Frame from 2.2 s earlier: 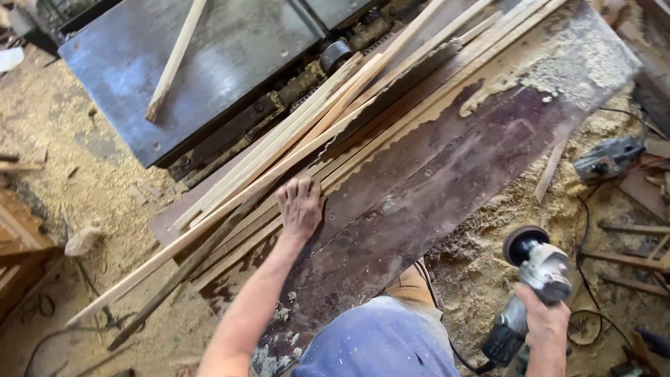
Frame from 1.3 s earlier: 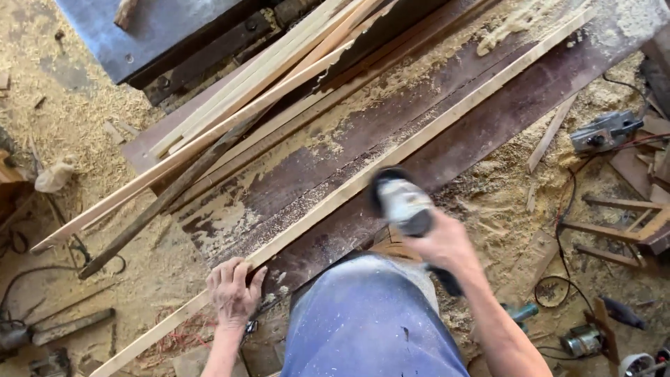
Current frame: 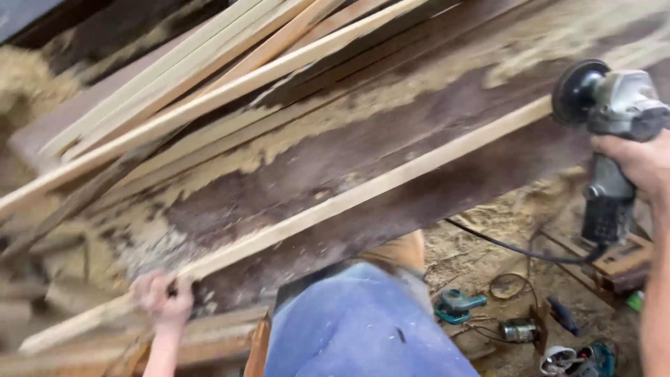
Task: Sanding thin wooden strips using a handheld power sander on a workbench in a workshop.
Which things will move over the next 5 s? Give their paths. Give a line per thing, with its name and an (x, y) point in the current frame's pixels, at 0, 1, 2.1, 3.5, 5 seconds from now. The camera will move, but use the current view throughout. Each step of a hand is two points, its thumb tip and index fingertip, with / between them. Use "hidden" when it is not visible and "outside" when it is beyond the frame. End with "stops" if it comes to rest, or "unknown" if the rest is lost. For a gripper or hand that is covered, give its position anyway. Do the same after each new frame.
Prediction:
gray corded disc sander: (618, 141) (293, 264) (545, 184) (362, 233) (510, 169)
long thin pale wooden strip: (335, 206) (277, 234) (287, 221) (259, 226) (315, 196)
left hand: (182, 274)/(175, 280) (183, 275)/(169, 277) (184, 280)/(167, 270) (173, 279)/(165, 261) (183, 269)/(171, 254)
right hand: (592, 139)/(605, 127) (271, 296)/(306, 264) (503, 196)/(527, 178) (336, 250)/(356, 237) (487, 170)/(498, 166)

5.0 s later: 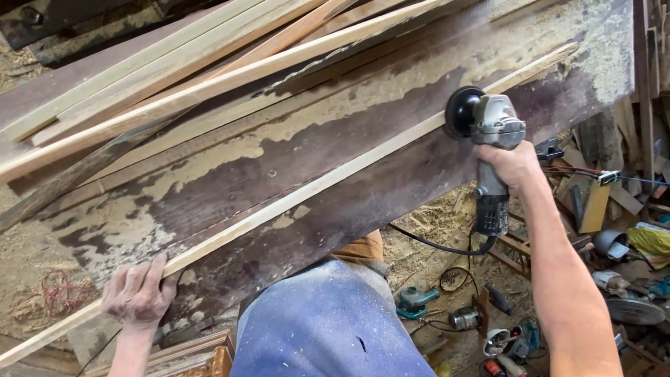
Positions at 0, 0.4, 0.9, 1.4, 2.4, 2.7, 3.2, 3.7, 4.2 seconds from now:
gray corded disc sander: (493, 152) (567, 109) (453, 157) (310, 226) (322, 249) (471, 189) (533, 150) (331, 239) (264, 292)
long thin pale wooden strip: (314, 188) (321, 187) (297, 184) (258, 207) (258, 226) (279, 213) (291, 208) (257, 228) (249, 230)
left hand: (178, 270)/(162, 255) (178, 270)/(159, 255) (182, 266)/(162, 257) (175, 265)/(159, 256) (158, 292)/(129, 266) (163, 287)/(136, 267) (166, 282)/(142, 267) (169, 290)/(140, 271) (159, 289)/(139, 270)
right hand: (476, 154)/(482, 151) (551, 106)/(560, 104) (428, 179)/(439, 166) (293, 260)/(317, 234) (315, 275)/(322, 250) (452, 196)/(459, 188) (516, 146)/(524, 148) (308, 266)/(330, 239) (254, 327)/(283, 288)

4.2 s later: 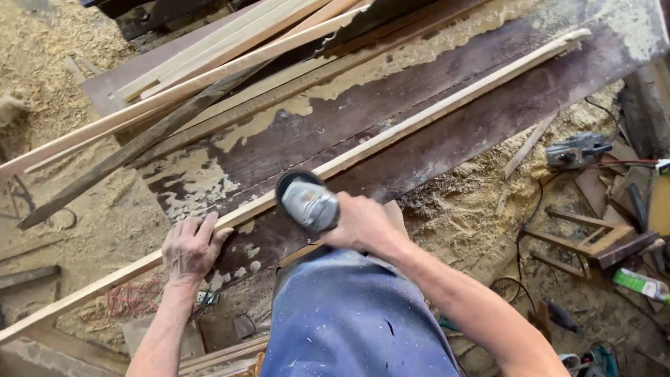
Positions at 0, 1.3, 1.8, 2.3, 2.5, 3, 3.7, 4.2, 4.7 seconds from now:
gray corded disc sander: (325, 215) (462, 129) (497, 110) (394, 149) (517, 96) (490, 127) (546, 81) (476, 135) (435, 128)
long thin pale wooden strip: (304, 183) (333, 158) (335, 158) (321, 162) (329, 160) (338, 161) (346, 154) (341, 153) (331, 160)
left hand: (229, 230)/(213, 214) (238, 216)/(223, 216) (237, 223)/(218, 220) (231, 222)/(207, 221) (230, 226)/(207, 226) (240, 231)/(229, 226) (242, 234)/(215, 231) (248, 220)/(235, 220) (239, 234)/(220, 233)
right hand: (318, 241)/(340, 216) (444, 144)/(448, 136) (468, 124)/(481, 117) (399, 175)/(397, 159) (492, 108)/(495, 102) (472, 141)/(472, 128) (524, 87)/(531, 81) (461, 148)/(460, 135) (432, 148)/(430, 131)

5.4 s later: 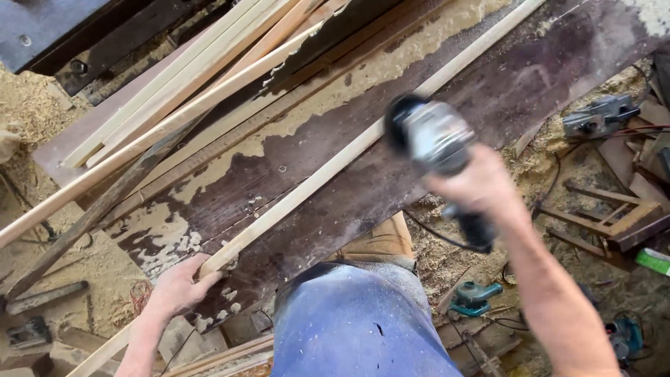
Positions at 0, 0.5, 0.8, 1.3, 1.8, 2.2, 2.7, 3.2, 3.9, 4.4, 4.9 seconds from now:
gray corded disc sander: (448, 165) (365, 196) (515, 100) (284, 254) (514, 158) (493, 264) (490, 293) (478, 261) (519, 291) (462, 274) (295, 253)
long thin pale wooden strip: (312, 183) (303, 187) (304, 189) (290, 200) (295, 203) (336, 173) (169, 169) outside (180, 185) (241, 218) (250, 218)
left hand: (219, 275)/(209, 261) (222, 276)/(196, 280) (223, 275)/(194, 280) (219, 274)/(195, 278) (213, 277)/(191, 270) (309, 203)/(298, 196) (76, 159)/(53, 124) outside (140, 248)/(151, 232) (209, 235)/(217, 232) (226, 244)/(208, 234)
right hand: (428, 184)/(433, 161) (354, 222)/(362, 196) (493, 104)/(502, 103) (296, 282)/(310, 251) (491, 157)/(506, 155) (484, 258)/(487, 253) (496, 280)/(497, 282) (481, 249)/(476, 252) (518, 278)/(513, 281) (443, 273)/(459, 256) (276, 284)/(300, 252)

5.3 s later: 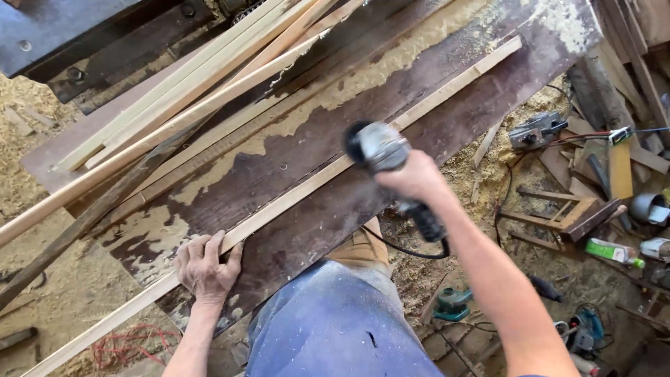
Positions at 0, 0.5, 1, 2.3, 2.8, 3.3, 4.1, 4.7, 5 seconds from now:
gray corded disc sander: (394, 170) (511, 88) (523, 84) (373, 176) (385, 175) (517, 94) (456, 133) (313, 245) (304, 236)
long thin pale wooden strip: (281, 205) (294, 198) (301, 194) (284, 201) (290, 197) (297, 194) (297, 195) (275, 206) (271, 207)
right hand: (371, 188)/(385, 178) (494, 88)/(503, 91) (506, 78)/(514, 82) (349, 198)/(365, 183) (377, 194)/(379, 185) (498, 92)/(503, 93) (441, 140)/(447, 137) (308, 274)/(325, 244) (299, 263)/(318, 237)

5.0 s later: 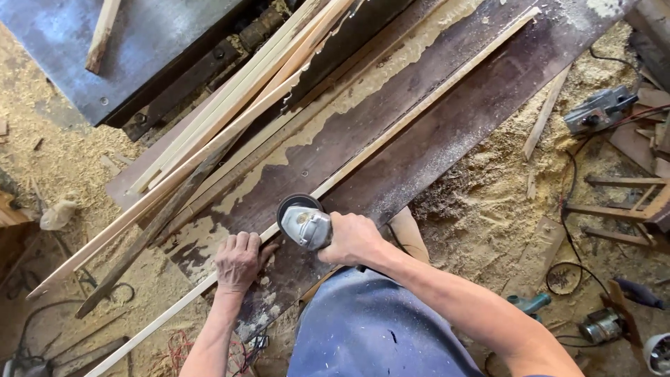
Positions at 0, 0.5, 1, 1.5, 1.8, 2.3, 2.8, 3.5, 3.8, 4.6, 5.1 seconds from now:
gray corded disc sander: (320, 232) (395, 160) (445, 122) (490, 81) (521, 51) (490, 75) (314, 209) (548, 55) (385, 171) (535, 81) (386, 171)
long thin pale wooden strip: (295, 212) (319, 194) (325, 191) (325, 193) (327, 192) (323, 191) (296, 208) (314, 193) (315, 193) (337, 185) (327, 195)
left hand: (267, 240)/(251, 244) (266, 238)/(254, 242) (270, 238)/(255, 240) (267, 240)/(254, 240) (267, 240)/(254, 242) (270, 235)/(256, 242) (264, 239)/(253, 242) (266, 234)/(257, 234) (267, 229)/(268, 222) (278, 238)/(276, 224) (287, 237)/(276, 238)
right hand: (316, 256)/(335, 233) (390, 181)/(396, 168) (434, 128)/(440, 128) (473, 85)/(479, 88) (500, 57)/(509, 56) (475, 87)/(481, 85) (315, 229)/(334, 207) (524, 49)/(531, 53) (379, 188)/(385, 182) (514, 93)/(521, 83) (383, 197)/(397, 180)

